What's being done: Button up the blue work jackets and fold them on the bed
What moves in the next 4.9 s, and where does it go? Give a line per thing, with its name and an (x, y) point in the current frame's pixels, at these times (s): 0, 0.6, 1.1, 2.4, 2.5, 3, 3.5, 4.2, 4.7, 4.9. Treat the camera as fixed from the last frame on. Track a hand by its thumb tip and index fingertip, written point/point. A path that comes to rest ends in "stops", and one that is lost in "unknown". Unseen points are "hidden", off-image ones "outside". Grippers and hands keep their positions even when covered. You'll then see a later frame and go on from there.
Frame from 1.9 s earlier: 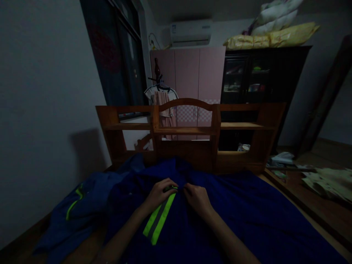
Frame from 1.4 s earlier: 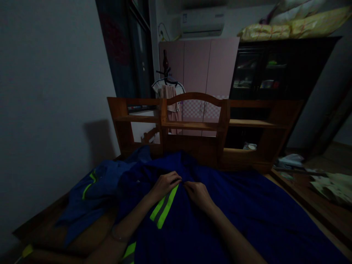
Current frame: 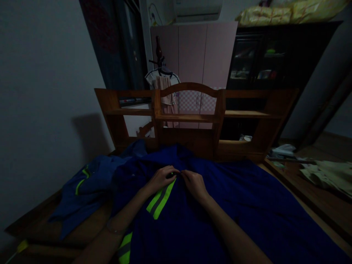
dark blue work jacket with neon reflective stripes: (193, 203) (193, 203) (194, 204) (189, 195) (188, 195) (195, 198) (196, 197) (193, 200) stops
left hand: (176, 176)/(181, 172) (175, 175)/(180, 172) (175, 172)/(178, 172) (160, 163)/(163, 161) (159, 162)/(162, 160) (184, 168)/(185, 163) (191, 176)/(194, 173) stops
right hand: (183, 174)/(181, 175) (183, 174)/(181, 176) (182, 175)/(180, 174) (204, 175)/(198, 172) (204, 176)/(198, 173) (200, 172)/(198, 174) (205, 170)/(202, 167) (199, 175)/(197, 173) stops

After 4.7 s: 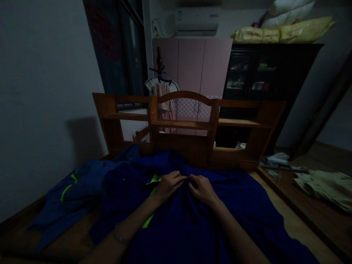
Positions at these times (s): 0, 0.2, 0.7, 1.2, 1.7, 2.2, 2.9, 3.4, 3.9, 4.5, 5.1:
dark blue work jacket with neon reflective stripes: (184, 207) (184, 206) (183, 205) (184, 204) (183, 201) (184, 198) (185, 194) (184, 194) (185, 194) (184, 193) (181, 196)
left hand: (183, 182)/(187, 178) (183, 184)/(188, 180) (182, 183)/(185, 178) (182, 184)/(185, 180) (182, 186)/(185, 183) (182, 189)/(185, 186) (184, 188)/(187, 187) (182, 185)/(188, 183) (183, 187)/(188, 185) (175, 173)/(178, 175) (162, 166)/(165, 165)
right hand: (190, 183)/(187, 179) (191, 182)/(189, 179) (191, 183)/(189, 179) (191, 182)/(187, 181) (191, 182)/(190, 183) (192, 182)/(192, 185) (192, 182)/(190, 183) (192, 182)/(192, 184) (192, 182)/(192, 185) (195, 185)/(190, 181) (195, 194)/(189, 186)

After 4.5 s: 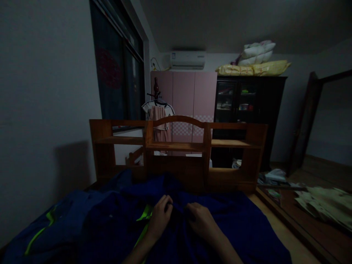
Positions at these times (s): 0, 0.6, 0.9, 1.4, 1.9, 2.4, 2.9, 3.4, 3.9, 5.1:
dark blue work jacket with neon reflective stripes: (180, 229) (177, 233) (177, 242) (181, 250) (182, 253) (182, 254) (183, 255) stops
left hand: (170, 203)/(173, 206) (156, 196)/(159, 193) (176, 211)/(186, 204) (181, 215)/(184, 213) (182, 216)/(186, 211) (183, 219)/(187, 215) (189, 227)/(193, 223) (187, 224)/(189, 223) (190, 227)/(192, 228) (185, 214)/(183, 212)
right hand: (192, 218)/(186, 213) (193, 230)/(185, 219) (197, 217)/(193, 219) (199, 211)/(196, 212) (198, 213)/(196, 216) (199, 212)/(197, 214) (197, 214)/(195, 217) (198, 212)/(196, 214) (197, 214)/(195, 215) (197, 214)/(196, 217)

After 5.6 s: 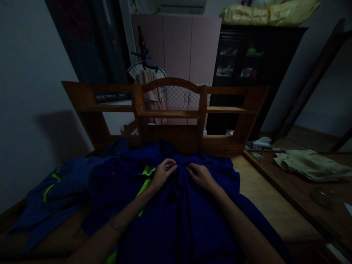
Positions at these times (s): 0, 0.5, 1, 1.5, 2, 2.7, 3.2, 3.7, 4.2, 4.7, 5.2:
left hand: (177, 166)/(175, 164) (168, 161)/(171, 159) (165, 160)/(169, 157) (187, 178)/(195, 171) (187, 178)/(189, 175) (185, 178)/(190, 174) (186, 179)/(189, 175) (185, 179)/(188, 176) (186, 179)/(189, 174) (185, 179)/(189, 174) (184, 176)/(188, 175)
right hand: (189, 169)/(187, 170) (199, 181)/(193, 164) (204, 175)/(205, 172) (198, 175)/(195, 173) (193, 175)/(192, 175) (193, 178)/(194, 178) (193, 179)/(194, 179) (193, 178)/(191, 177) (193, 176)/(190, 175) stops

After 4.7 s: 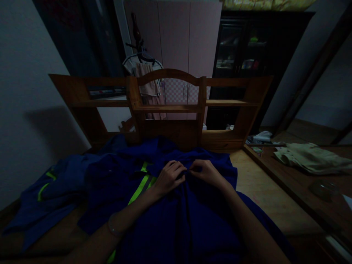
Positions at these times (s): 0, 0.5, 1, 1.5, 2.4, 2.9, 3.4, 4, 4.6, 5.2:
left hand: (184, 175)/(188, 170) (183, 172)/(187, 171) (171, 161)/(173, 158) (186, 174)/(188, 163) (188, 178)/(193, 175) (187, 177)/(192, 175) (188, 178)/(192, 175) (187, 179)/(192, 176) (188, 180)/(192, 178) (189, 181)/(191, 181)
right hand: (192, 172)/(191, 172) (191, 171)/(190, 170) (196, 169)/(198, 161) (197, 175)/(194, 169) (199, 178)/(192, 179) (199, 178)/(195, 178) (199, 179)/(197, 179) (198, 179)/(197, 178) (197, 178)/(195, 178) (194, 176)/(192, 175)

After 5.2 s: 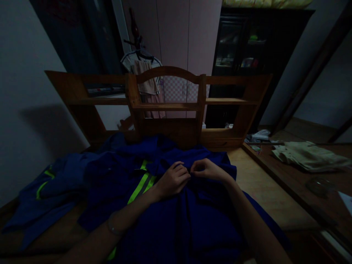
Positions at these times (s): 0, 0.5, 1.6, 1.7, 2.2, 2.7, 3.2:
left hand: (188, 179)/(191, 178) (183, 167)/(184, 167) (181, 163)/(178, 170) (182, 164)/(179, 171) (182, 165)/(179, 172) (182, 165)/(180, 172) (179, 162)/(177, 169)
right hand: (194, 174)/(191, 173) (191, 175)/(187, 165) (191, 179)/(195, 176) (191, 179)/(196, 177) (191, 178)/(196, 178) (189, 177)/(194, 177) (189, 168)/(192, 173)

